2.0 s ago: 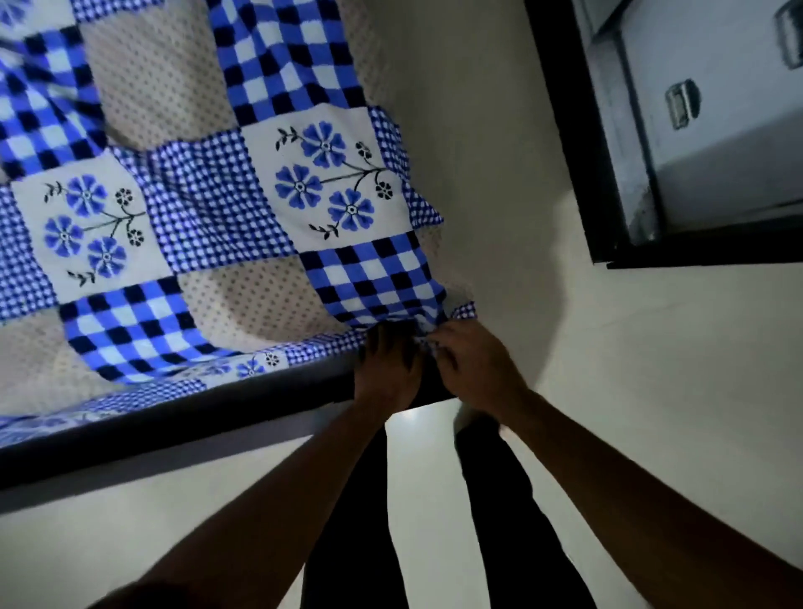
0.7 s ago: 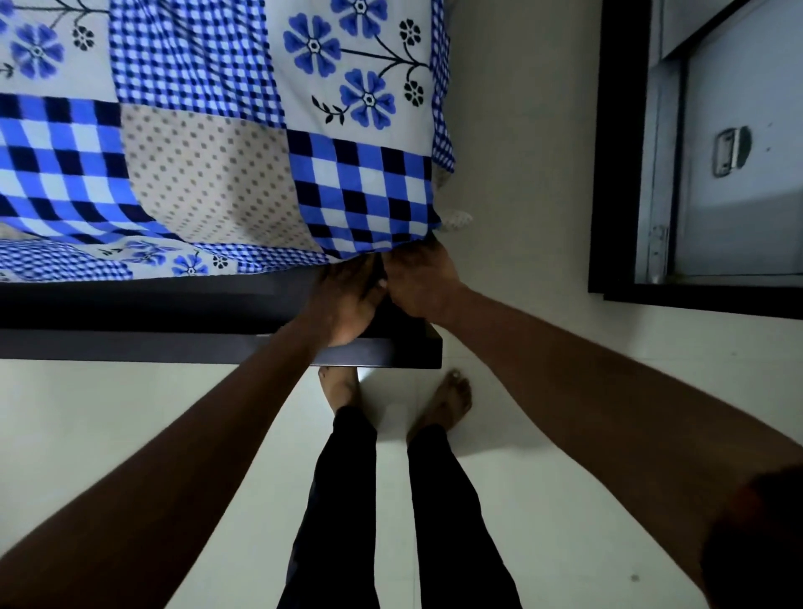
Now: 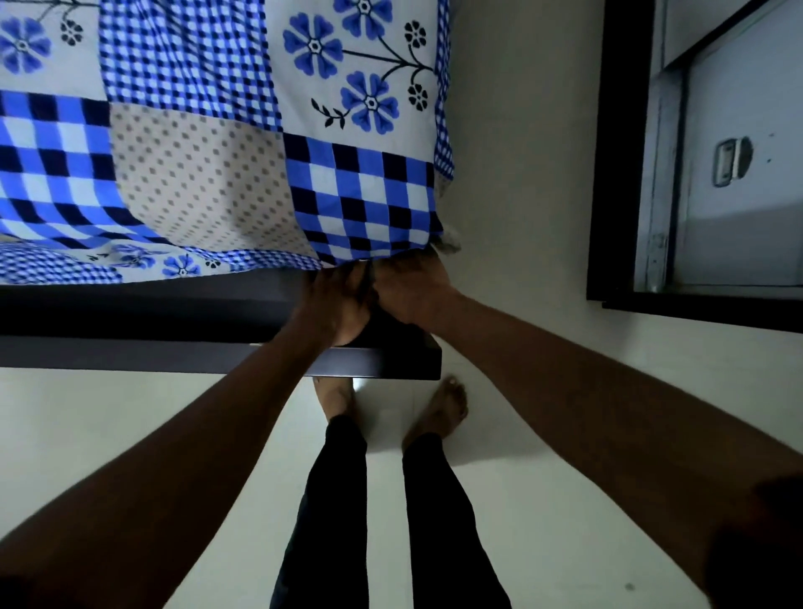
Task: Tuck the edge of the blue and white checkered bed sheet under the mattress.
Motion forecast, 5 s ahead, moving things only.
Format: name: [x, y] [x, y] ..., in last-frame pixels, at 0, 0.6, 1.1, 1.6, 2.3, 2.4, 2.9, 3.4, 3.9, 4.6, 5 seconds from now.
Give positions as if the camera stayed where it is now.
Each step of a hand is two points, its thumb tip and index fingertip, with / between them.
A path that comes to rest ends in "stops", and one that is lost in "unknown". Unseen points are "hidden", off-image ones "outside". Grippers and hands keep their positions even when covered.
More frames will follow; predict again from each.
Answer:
blue and white checkered bed sheet: [226, 138] [219, 141] [203, 127] [223, 129] [245, 126] [238, 119] [256, 124] [277, 121] [286, 130] [283, 133] [283, 124]
left hand: [372, 289]/[366, 266] [365, 260]/[353, 246] [356, 314]/[360, 277] [440, 305]/[427, 263] [461, 278]/[426, 247] [466, 270]/[427, 249] [465, 255]/[422, 259] [466, 255]/[419, 232] [460, 251]/[424, 235] [452, 257]/[408, 247] [471, 276]/[416, 259]
right hand: [378, 278]/[384, 271] [396, 309]/[373, 262] [370, 290]/[371, 267] [453, 259]/[433, 243] [487, 217]/[450, 223] [500, 210]/[461, 211] [483, 205]/[450, 201] [460, 195]/[436, 192] [456, 214]/[437, 217] [473, 218]/[437, 218] [454, 167]/[441, 149]

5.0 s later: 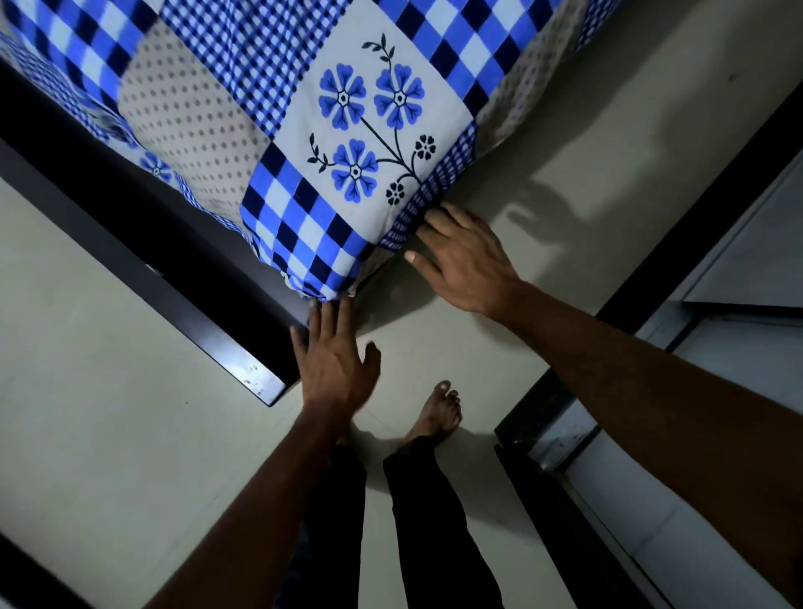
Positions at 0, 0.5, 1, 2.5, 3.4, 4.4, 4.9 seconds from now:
blue and white checkered bed sheet: [301, 123] [316, 88] [345, 23] outside outside outside outside
left hand: [372, 346]/[342, 299] [440, 294]/[423, 213] [482, 283]/[463, 240] outside outside outside outside
right hand: [415, 254]/[423, 232] [453, 245]/[434, 232] [516, 118]/[510, 123] outside outside outside outside

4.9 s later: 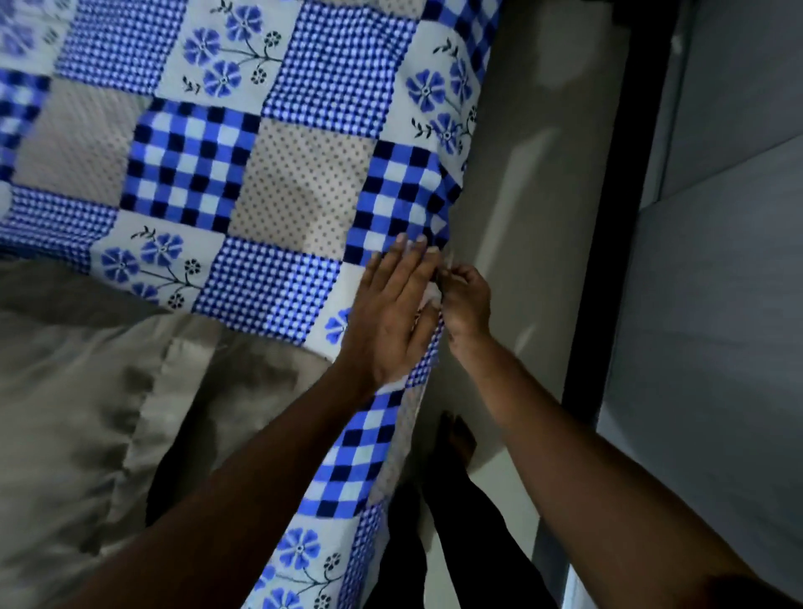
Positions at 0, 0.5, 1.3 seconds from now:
blue and white checkered bed sheet: [276, 213] [266, 99] outside
left hand: [430, 296]/[425, 248] [449, 139]/[435, 92] outside
right hand: [435, 272]/[436, 277] [479, 139]/[465, 153] outside

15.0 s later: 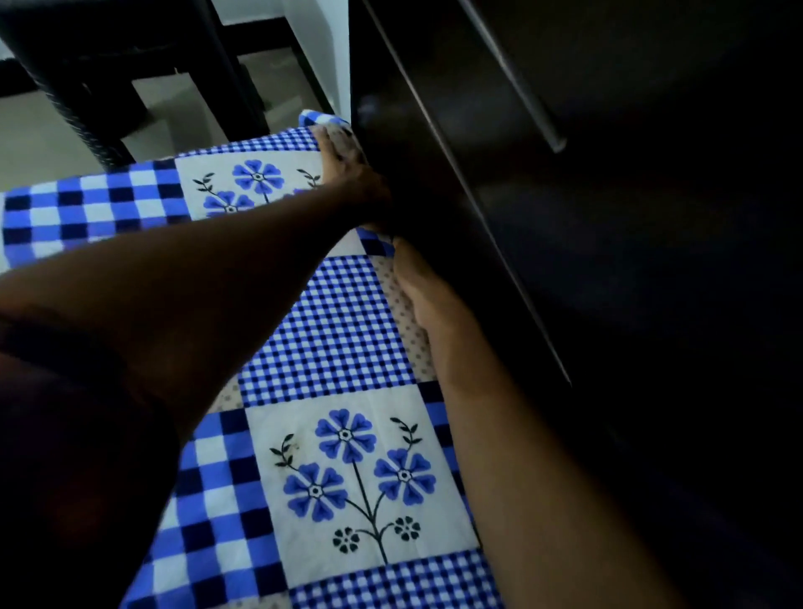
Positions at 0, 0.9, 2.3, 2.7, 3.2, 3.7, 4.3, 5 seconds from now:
blue and white checkered bed sheet: hidden [271, 443] outside outside outside hidden hidden hidden

